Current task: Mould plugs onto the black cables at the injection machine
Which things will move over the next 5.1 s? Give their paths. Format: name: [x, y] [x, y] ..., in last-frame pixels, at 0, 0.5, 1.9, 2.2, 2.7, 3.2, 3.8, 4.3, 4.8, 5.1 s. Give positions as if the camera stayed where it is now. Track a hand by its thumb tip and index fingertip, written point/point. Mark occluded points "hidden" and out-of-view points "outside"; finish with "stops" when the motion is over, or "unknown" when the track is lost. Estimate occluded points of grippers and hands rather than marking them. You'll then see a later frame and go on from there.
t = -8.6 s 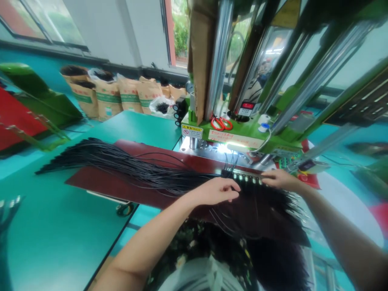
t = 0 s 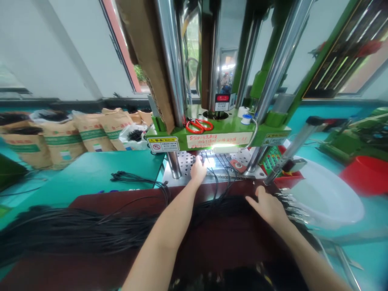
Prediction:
metal plug-holder bar: [215, 162] [213, 161] [209, 157] [208, 157] [208, 158] [207, 157] [206, 156] [214, 158] stops
small bunch of black cables: [216, 184] [218, 183] [220, 178] [221, 178] [221, 178] [221, 178] [219, 178] stops
right hand: [251, 195]/[256, 193] [253, 192]/[256, 183] [216, 161]/[214, 157] [216, 159]/[215, 158] [216, 159]/[215, 157] [212, 157]/[211, 156] [215, 155]/[216, 156] [226, 157]/[227, 158] [225, 154]/[224, 154] [223, 156]/[222, 157]

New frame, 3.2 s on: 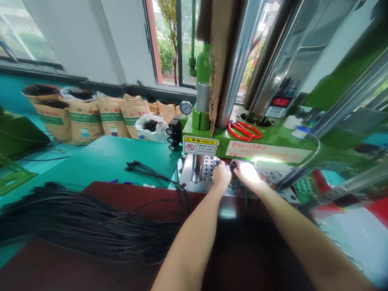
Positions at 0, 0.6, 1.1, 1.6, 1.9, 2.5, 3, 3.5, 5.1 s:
metal plug-holder bar: [233, 167] [232, 165] [238, 168] [240, 170] [240, 169] [241, 171] [241, 170] [240, 169] hidden
small bunch of black cables: [244, 192] [241, 192] [237, 191] [237, 193] [237, 193] [238, 197] [237, 197] [237, 193] [256, 206]
left hand: [226, 166]/[225, 163] [226, 167]/[226, 164] [226, 167]/[224, 162] [231, 166]/[229, 163] [232, 170]/[230, 168] [237, 168]/[235, 166] [239, 168]/[238, 163] [243, 169]/[240, 163] outside
right hand: [238, 167]/[235, 165] [241, 165]/[240, 166] [252, 170]/[251, 170] [252, 166]/[249, 165] [249, 168]/[246, 168] [247, 167]/[243, 166] [242, 167]/[239, 167] [243, 171]/[241, 169] unknown

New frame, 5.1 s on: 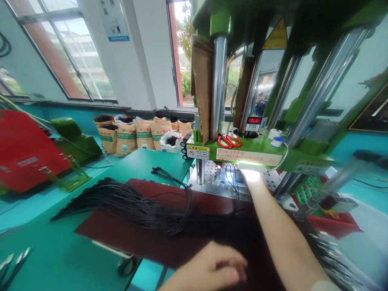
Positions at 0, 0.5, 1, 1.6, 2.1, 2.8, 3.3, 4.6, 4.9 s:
bunch of black cables with metal tips: hidden hidden hidden hidden hidden hidden hidden [264, 228] [285, 260]

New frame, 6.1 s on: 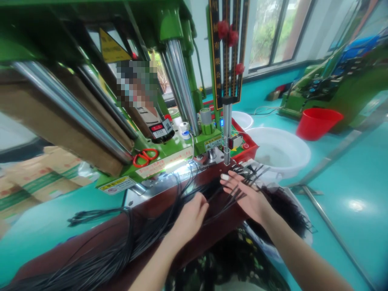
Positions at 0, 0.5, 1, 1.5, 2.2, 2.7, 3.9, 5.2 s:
bunch of black cables with metal tips: [219, 206] [229, 184] [228, 179] [228, 178] [228, 178] [229, 174] [219, 229] [196, 223]
left hand: [205, 204]/[204, 207] [225, 186]/[224, 193] [224, 181]/[220, 186] [224, 181]/[220, 187] [223, 177]/[222, 185] [222, 175]/[221, 182] [220, 229]/[224, 232] [193, 202]/[199, 207]
right hand: [238, 181]/[231, 173] [238, 180]/[233, 170] [239, 175]/[238, 169] [239, 173]/[240, 171] [247, 164]/[251, 164] [251, 165]/[254, 162] [206, 227]/[197, 226] [210, 176]/[207, 175]

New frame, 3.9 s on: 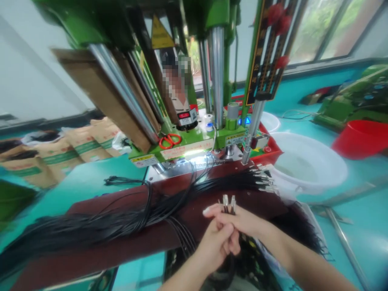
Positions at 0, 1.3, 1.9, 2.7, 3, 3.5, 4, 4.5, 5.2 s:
metal plug-holder bar: hidden [218, 167] [234, 181] [237, 177] [233, 178] [229, 178] [227, 180] [229, 179] [228, 182]
bunch of black cables with metal tips: [229, 222] [207, 210] [226, 211] [222, 209] [227, 211] [226, 211] [226, 212] [223, 211] [216, 212]
left hand: [231, 222]/[233, 226] [207, 191]/[211, 197] [239, 199]/[234, 204] [226, 190]/[226, 193] [241, 198]/[233, 203] [240, 198]/[234, 203] [232, 192]/[232, 201] [234, 194]/[228, 205] [217, 188]/[217, 196]
right hand: [217, 216]/[208, 213] [226, 171]/[223, 170] [242, 190]/[236, 187] [246, 191]/[243, 185] [244, 194]/[240, 187] [242, 196]/[237, 187] stops

